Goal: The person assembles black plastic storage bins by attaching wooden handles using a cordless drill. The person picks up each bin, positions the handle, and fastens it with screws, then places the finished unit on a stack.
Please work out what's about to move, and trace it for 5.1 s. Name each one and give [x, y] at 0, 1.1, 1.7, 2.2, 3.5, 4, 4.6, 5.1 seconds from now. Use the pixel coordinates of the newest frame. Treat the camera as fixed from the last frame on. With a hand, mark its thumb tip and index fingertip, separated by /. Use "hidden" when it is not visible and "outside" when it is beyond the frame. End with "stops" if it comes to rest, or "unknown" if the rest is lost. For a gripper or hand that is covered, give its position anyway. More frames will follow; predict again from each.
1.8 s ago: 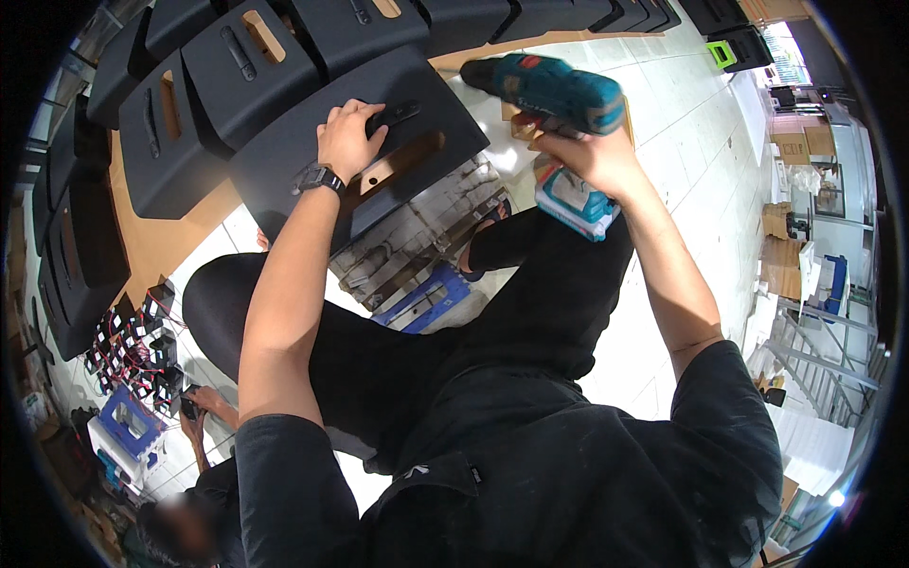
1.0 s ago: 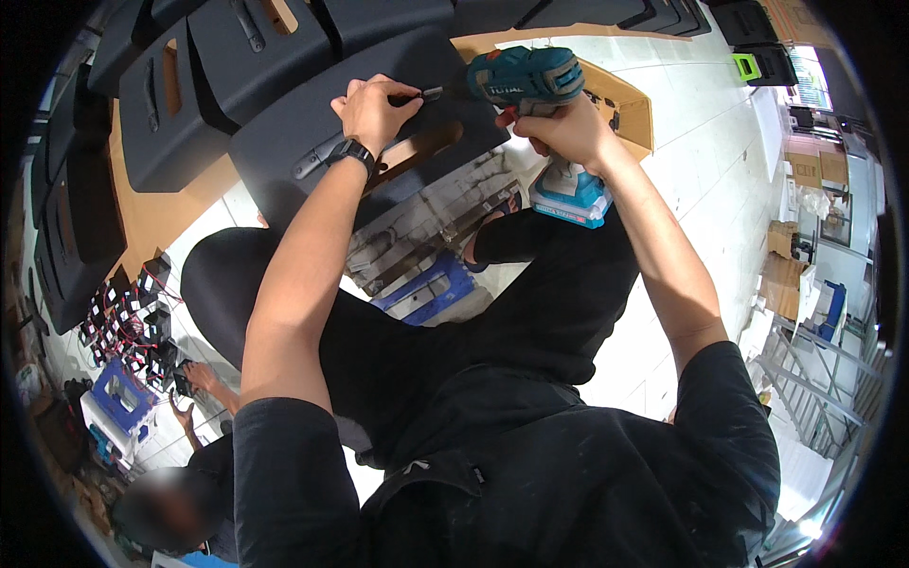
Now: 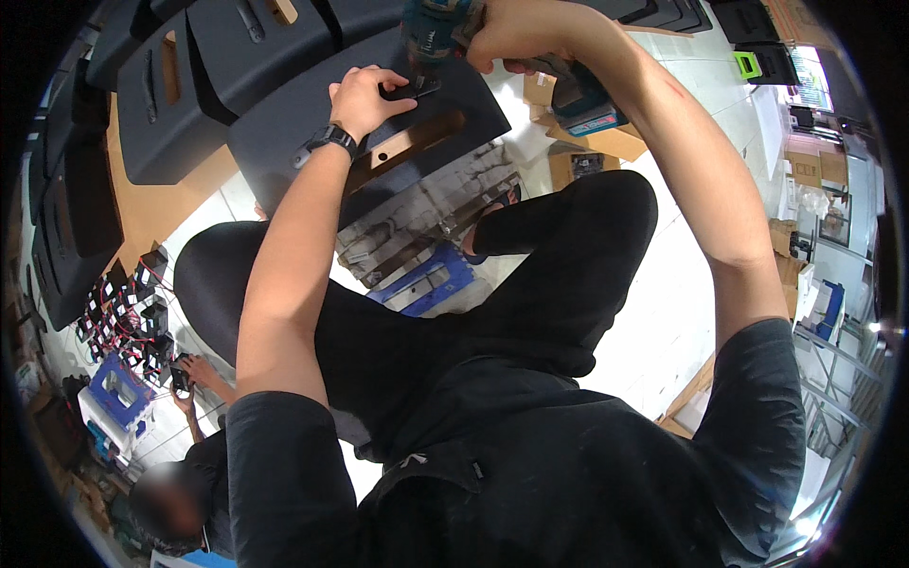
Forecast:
teal cordless drill: [452, 26] [453, 33] [456, 32] [456, 34] [594, 211] [528, 196] [536, 222] [536, 218]
black bin with handle: [372, 128] [372, 128] [372, 128] [372, 128] [372, 128] [372, 128] [372, 128] [363, 146]
left hand: [408, 105]/[404, 84] [407, 106]/[401, 86] [408, 104]/[401, 85] [407, 103]/[400, 82] [386, 115]/[386, 93] [375, 145]/[367, 108] [380, 146]/[373, 107] [379, 144]/[327, 134]
right hand: [486, 62]/[496, 63] [475, 74]/[485, 69] [471, 69]/[477, 64] [473, 71]/[482, 66] [587, 223]/[593, 218] [533, 202]/[543, 189] [528, 236]/[535, 230] [533, 268]/[532, 261]

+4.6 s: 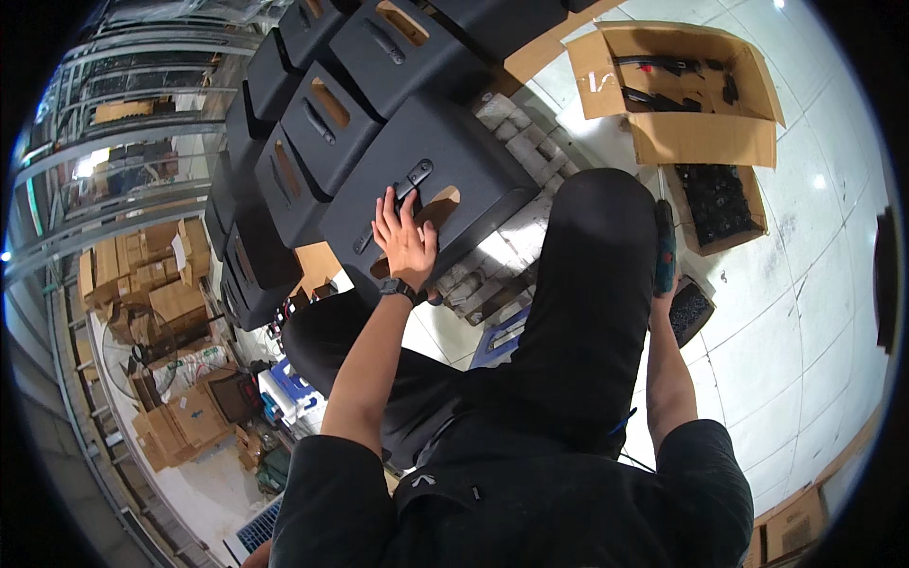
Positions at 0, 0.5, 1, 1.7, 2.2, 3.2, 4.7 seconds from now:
black bin with handle: [423, 196] [416, 221] [252, 331] [192, 273] [243, 238] [267, 228] [267, 228]
left hand: [424, 221]/[406, 191] [418, 222]/[391, 215] [200, 351]/[212, 352] [175, 280]/[184, 293] [225, 240]/[231, 254] [311, 194]/[284, 208] [305, 199]/[288, 209]
right hand: [653, 266]/[662, 258] [659, 304]/[663, 295] [532, 132]/[526, 101] [364, 186]/[351, 138] [362, 186]/[395, 137] [369, 191]/[400, 138] [341, 179]/[374, 126]

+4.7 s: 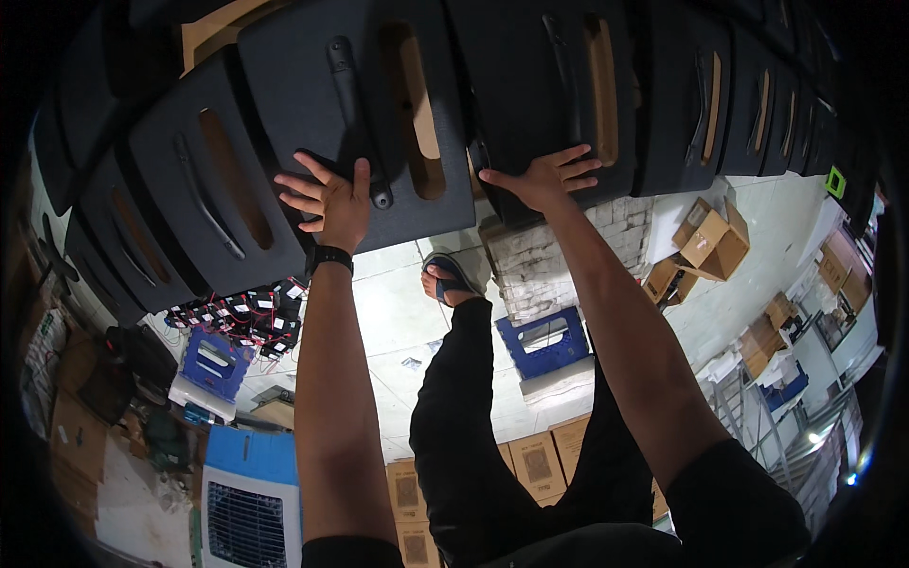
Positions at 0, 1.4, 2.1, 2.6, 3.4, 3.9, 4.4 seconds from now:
black bin with handle: [362, 121] [371, 118] [364, 126] [391, 310] [639, 341] [603, 290] [591, 295]
left hand: [366, 161]/[295, 157] [354, 101]/[335, 69] [348, 94]/[341, 114] [290, 443]/[318, 418] [643, 364]/[622, 363] [616, 292]/[593, 283] [583, 381]/[582, 370]
right hand: [483, 174]/[585, 152] [467, 175]/[572, 150] [478, 174]/[576, 144] [479, 136]/[568, 129] [705, 261]/[709, 243] [640, 331]/[647, 326] [642, 307]/[649, 302]

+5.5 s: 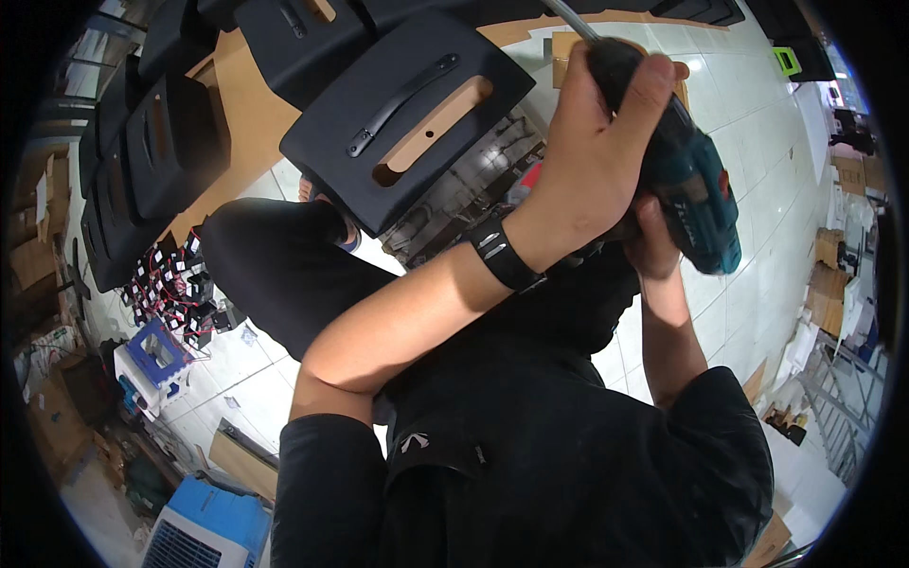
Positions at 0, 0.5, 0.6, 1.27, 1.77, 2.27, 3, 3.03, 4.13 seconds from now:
teal cordless drill: [679, 163] [608, 128] [594, 111] [447, 77] [422, 95] [412, 98] [317, 115] [323, 117] [321, 125]
left hand: [656, 68]/[656, 68] [475, 219]/[464, 208] [489, 227]/[479, 218] [478, 152]/[456, 124] [439, 139]/[449, 124] [433, 136]/[444, 118] [266, 55]/[282, 48] [281, 42]/[298, 33] [282, 40]/[305, 37]
right hand: [629, 202]/[649, 141] [584, 160]/[589, 103] [574, 140]/[578, 60] [472, 128]/[428, 75] [441, 140]/[413, 103] [434, 136]/[400, 99] [369, 109]/[356, 106] [366, 109]/[352, 106] [351, 122]/[374, 108]

